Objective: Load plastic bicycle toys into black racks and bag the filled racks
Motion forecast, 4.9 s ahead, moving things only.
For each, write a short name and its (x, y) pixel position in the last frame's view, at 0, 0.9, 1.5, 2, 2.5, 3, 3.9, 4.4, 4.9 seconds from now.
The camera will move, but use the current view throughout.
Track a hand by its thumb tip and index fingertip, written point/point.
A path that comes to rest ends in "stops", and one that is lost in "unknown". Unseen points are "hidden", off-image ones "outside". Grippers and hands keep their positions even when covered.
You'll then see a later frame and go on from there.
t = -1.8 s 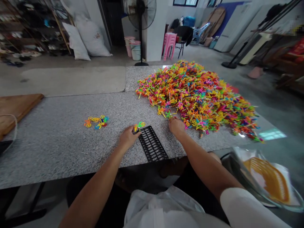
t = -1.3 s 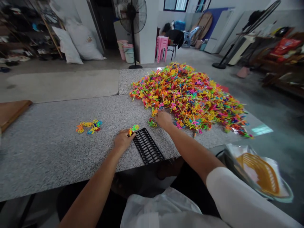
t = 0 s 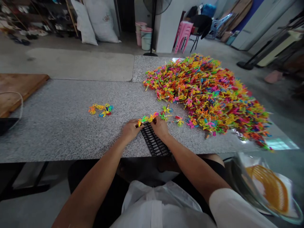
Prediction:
black plastic rack: (154, 139) (155, 137) (155, 137) (163, 131) (163, 130) (158, 133) stops
green bicycle toy: (164, 117) (160, 117) (162, 120) (148, 122) (144, 121) stops
yellow and blue bicycle toy: (167, 110) (167, 110) (167, 110) (167, 110) (167, 110) (166, 108) (158, 112) (153, 114) (149, 115)
red, pink and yellow bicycle toy: (180, 120) (180, 120) (180, 120) (180, 120) (180, 120) (180, 120) (180, 120) (180, 120) (171, 119)
right hand: (153, 121)/(153, 121) (172, 119)/(170, 119) (157, 124)/(156, 126) (146, 126)/(146, 128) (144, 127)/(145, 127) (172, 108)/(168, 103) (155, 118)/(153, 121) (153, 119)/(153, 119) (172, 120)/(172, 120)

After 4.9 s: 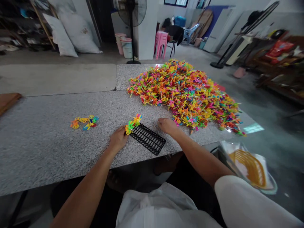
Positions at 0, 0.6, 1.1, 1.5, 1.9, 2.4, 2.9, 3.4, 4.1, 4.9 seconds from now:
black plastic rack: (147, 138) (147, 138) (146, 139) (153, 136) (153, 136) (152, 137) (152, 136) (149, 135) (148, 136) (151, 134)
red, pink and yellow bicycle toy: (157, 123) (148, 122) (152, 124) (138, 130) (135, 132) (133, 134) (137, 130) (130, 138) (139, 131) (135, 130)
left hand: (127, 133)/(130, 131) (127, 133)/(129, 130) (128, 133)/(131, 131) (128, 134)/(132, 131) (128, 135)/(132, 131) (128, 134)/(132, 131) (125, 132)/(128, 129) (133, 138)/(134, 137) (122, 135)/(124, 132) (128, 133)/(129, 132)
right hand: (158, 123)/(158, 122) (156, 124)/(154, 122) (145, 129)/(147, 132) (135, 133)/(135, 134) (135, 134)/(137, 134) (134, 135)/(135, 133) (135, 135)/(137, 134) (135, 144)/(135, 143) (135, 135)/(137, 135) (134, 132)/(137, 132)

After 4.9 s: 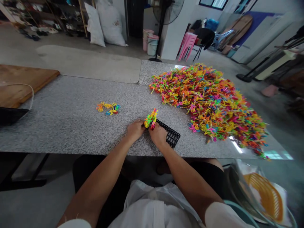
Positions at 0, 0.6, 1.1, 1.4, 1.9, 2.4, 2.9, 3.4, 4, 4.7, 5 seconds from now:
black plastic rack: (166, 133) (161, 130) (158, 136) (158, 136) (159, 138) (161, 141) (161, 141) (161, 141) (161, 143) (173, 141) (176, 142)
pink and blue bicycle toy: (193, 127) (193, 127) (193, 127) (171, 125) (168, 126) (168, 128) (146, 101) (124, 110) stops
orange and yellow bicycle toy: hidden hidden (188, 117) (188, 117) (185, 116) (181, 120) (188, 121) (162, 121) (157, 122) (162, 122) (164, 122)
left hand: (145, 126)/(146, 126) (142, 128)/(144, 125) (140, 128)/(143, 127) (140, 128)/(142, 127) (140, 127)/(142, 125) (169, 129)/(167, 121) (147, 102)/(144, 100) (135, 129)/(137, 125) (143, 135)/(145, 133) (143, 133)/(144, 132) (145, 132)/(147, 131)
right hand: (151, 127)/(153, 128) (182, 122)/(182, 122) (181, 129)/(177, 126) (174, 125)/(172, 123) (180, 122)/(180, 120) (183, 126)/(182, 126) (179, 126)/(178, 128) (157, 127)/(157, 130) (156, 128)/(156, 128) (176, 129)/(175, 128) (175, 131)/(175, 130)

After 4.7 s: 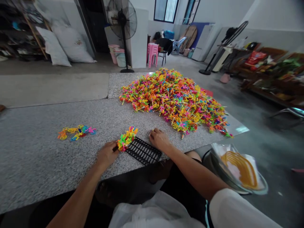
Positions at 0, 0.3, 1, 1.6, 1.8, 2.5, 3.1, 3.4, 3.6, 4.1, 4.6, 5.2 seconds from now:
pink and blue bicycle toy: (91, 131) (91, 131) (94, 133) (106, 138) (115, 143) (121, 148) (130, 153) (146, 138) (146, 137) (132, 145) (130, 146) (126, 145)
left hand: (117, 149)/(120, 147) (120, 147)/(122, 146) (91, 135)/(94, 134) (106, 136)/(105, 134) (115, 142)/(115, 141) (123, 146)/(124, 149) (131, 152)/(131, 155) (120, 155)/(120, 152) (117, 151)/(117, 147) (122, 147)/(126, 145) (120, 148)/(124, 147) (118, 149)/(121, 146)
right hand: (150, 135)/(150, 134) (150, 136)/(151, 135) (152, 136)/(152, 136) (122, 148)/(124, 146) (123, 145)/(124, 144) (128, 149)/(127, 148) (134, 159)/(131, 158) (144, 145)/(145, 148) (141, 142)/(143, 145) (131, 148)/(132, 148) (131, 150)/(132, 148) (160, 125)/(160, 124)

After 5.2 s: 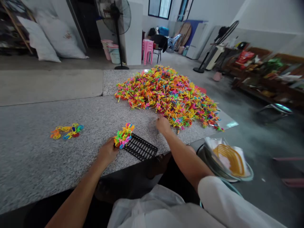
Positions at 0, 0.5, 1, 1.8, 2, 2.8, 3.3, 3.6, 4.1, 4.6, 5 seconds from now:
black plastic rack: (139, 147) (141, 145) (142, 143) (140, 144) (141, 144) (136, 147) (143, 145) (147, 144) (144, 144) (137, 148) (135, 150)
orange bicycle toy: hidden hidden (159, 122) (156, 127) (153, 128) (134, 131) (132, 131) (131, 130) (131, 131) stops
pink and green bicycle toy: hidden hidden hidden hidden hidden hidden (179, 123) (180, 124) (161, 127) (135, 141) (131, 144)
right hand: (157, 121)/(157, 121) (157, 126)/(156, 126) (161, 123)/(166, 121) (158, 132)/(159, 135) (152, 134)/(154, 137) (134, 136)/(133, 137) (145, 132)/(143, 132) (178, 130)/(181, 131) (160, 132)/(162, 134) (133, 146)/(132, 148) (132, 148)/(132, 148)

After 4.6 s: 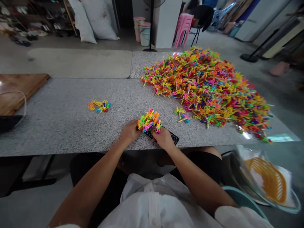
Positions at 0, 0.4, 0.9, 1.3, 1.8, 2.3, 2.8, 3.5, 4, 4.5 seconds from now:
black plastic rack: (164, 134) (166, 134) (157, 133) (160, 134) (159, 134) (159, 135) (159, 135) stops
pink and green bicycle toy: (157, 127) (152, 129) (147, 127) (146, 126) hidden hidden hidden hidden hidden hidden
light blue and pink bicycle toy: (186, 118) (186, 118) (186, 118) (182, 117) (182, 118) (165, 118) (160, 118) (163, 116) (164, 115) (157, 115)
right hand: (153, 131)/(152, 133) (151, 133)/(151, 133) (165, 126)/(163, 126) (180, 127)/(179, 125) (178, 125)/(179, 127) (158, 123)/(157, 125) (157, 122)/(156, 124) (158, 121)/(158, 123) (158, 121)/(157, 122) (155, 122)/(155, 120)

